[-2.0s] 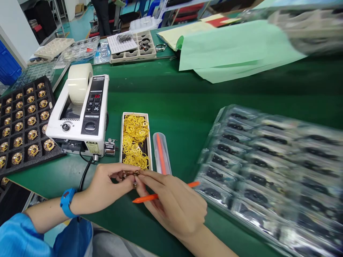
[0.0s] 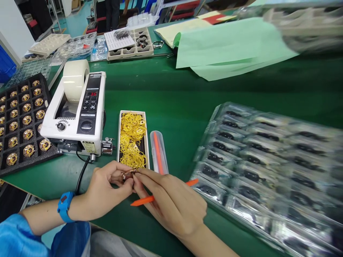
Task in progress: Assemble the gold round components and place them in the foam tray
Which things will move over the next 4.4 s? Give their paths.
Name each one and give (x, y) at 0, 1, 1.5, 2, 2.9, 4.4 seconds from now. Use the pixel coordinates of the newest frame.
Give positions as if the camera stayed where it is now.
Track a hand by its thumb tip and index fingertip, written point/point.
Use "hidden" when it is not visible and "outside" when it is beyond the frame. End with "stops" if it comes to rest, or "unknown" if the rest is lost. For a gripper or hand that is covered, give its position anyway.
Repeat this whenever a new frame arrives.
orange plastic stick: (163, 193) (163, 195) (163, 196) (164, 199) (168, 204) (156, 195)
left hand: (136, 181)/(133, 176) (133, 182)/(139, 171) (133, 182)/(139, 171) (133, 181)/(140, 172) (131, 183)/(141, 174) (135, 175)/(124, 172)
right hand: (136, 177)/(134, 176) (137, 177)/(135, 178) (137, 177)/(136, 177) (137, 177)/(135, 177) (139, 183)/(138, 183) (133, 181)/(132, 176)

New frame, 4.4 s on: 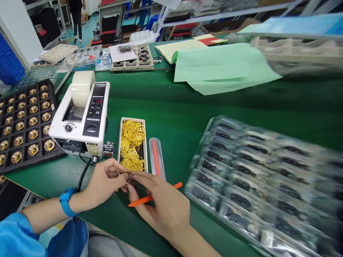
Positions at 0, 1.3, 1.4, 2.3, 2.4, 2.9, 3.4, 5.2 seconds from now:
orange plastic stick: (154, 196) (150, 206) (151, 204) (155, 203) (158, 203) (161, 192) (156, 191) (158, 198)
gold round watch case: (125, 176) (123, 178) (123, 178) (125, 176) (127, 176) (128, 175) (126, 175) (129, 185)
left hand: (135, 177)/(124, 174) (128, 182)/(128, 181) (129, 182)/(128, 181) (140, 184)/(130, 164) (141, 184)/(130, 163) (140, 183)/(124, 165) (137, 182)/(123, 166) (129, 195)/(140, 194)
right hand: (133, 183)/(132, 177) (137, 183)/(133, 188) (137, 182)/(134, 189) (139, 181)/(136, 189) (138, 182)/(138, 193) (139, 173)/(146, 196) (130, 178)/(143, 192) (141, 183)/(135, 192)

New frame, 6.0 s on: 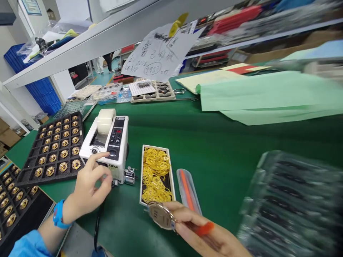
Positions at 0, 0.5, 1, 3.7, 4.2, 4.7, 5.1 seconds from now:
orange plastic stick: (193, 228) (196, 224) (194, 221) hidden hidden hidden (222, 241)
gold round watch case: (163, 212) (168, 210) (168, 215) hidden hidden (210, 145) (210, 145)
gold round watch case: hidden hidden hidden hidden (48, 138) (130, 192) (147, 184)
piece of clear tape: (113, 183) (164, 217) (167, 219) hidden hidden hidden hidden
left hand: (107, 175)/(108, 183) (163, 207)/(149, 215) (164, 209)/(158, 220) (48, 136)/(47, 135) (48, 136)/(49, 136) (130, 202)/(134, 171) (150, 188)/(151, 166)

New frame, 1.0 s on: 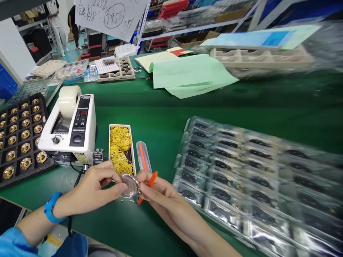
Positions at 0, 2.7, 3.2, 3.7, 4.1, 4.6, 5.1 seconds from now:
orange plastic stick: (147, 188) hidden hidden hidden (169, 204) (136, 195) (150, 204)
gold round watch case: (129, 186) hidden hidden (161, 118) stops
gold round watch case: hidden hidden outside (93, 183) (111, 166) (115, 165) (118, 170)
left hand: (125, 184)/(122, 195) (1, 132)/outside outside (92, 199)/(97, 157) (113, 172)/(113, 147) (118, 166)/(118, 154) (123, 171)/(121, 158)

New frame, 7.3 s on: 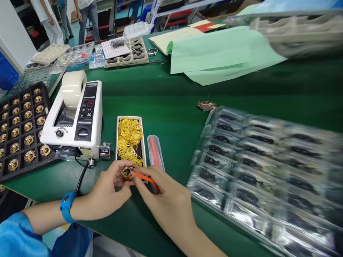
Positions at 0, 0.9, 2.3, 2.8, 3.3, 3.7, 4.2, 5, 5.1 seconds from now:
orange plastic stick: (146, 178) (161, 170) hidden (170, 165) (160, 169) (157, 169) (153, 168) (139, 170) (136, 170)
gold round watch case: (127, 173) (117, 160) (123, 170) (126, 168) (131, 170) (130, 169) (129, 170) (122, 170) (122, 170)
dark round watch dial: hidden hidden hidden (141, 166) (132, 169) (130, 169) (129, 169) (123, 168) (122, 167)
left hand: (129, 186)/(136, 166) (125, 168)/(121, 151) (128, 173)/(129, 159) (127, 170)/(132, 154) (131, 173)/(137, 156) (130, 173)/(135, 158) (130, 173)/(134, 159) (134, 170)/(128, 164) (134, 169)/(127, 163)
right hand: (140, 173)/(133, 174) (148, 167)/(149, 174) unknown

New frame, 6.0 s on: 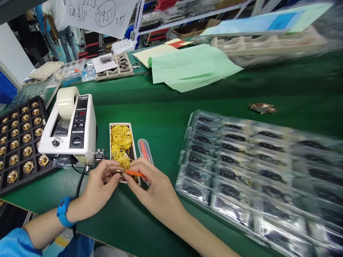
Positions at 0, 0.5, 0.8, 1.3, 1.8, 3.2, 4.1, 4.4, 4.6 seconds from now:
orange plastic stick: (135, 173) (157, 210) (148, 197) (144, 191) (144, 194) (146, 195) (147, 207) (144, 208) (142, 207)
gold round watch case: (117, 173) (113, 180) (120, 182) (120, 183) (119, 183) (118, 186) stops
dark round watch dial: (117, 171) (114, 178) (120, 179) (120, 179) (119, 180) (117, 184) stops
left hand: (121, 173)/(121, 167) (118, 179)/(116, 181) (129, 178)/(117, 177) (133, 184)/(123, 178) (126, 184)/(129, 176) (125, 186)/(120, 181) (121, 193)/(116, 185) stops
right hand: (128, 172)/(129, 181) (130, 192)/(124, 192) (130, 184)/(124, 182) (128, 179)/(125, 179) (130, 181)/(125, 180) (131, 182)/(126, 187) (128, 187)/(127, 196) stops

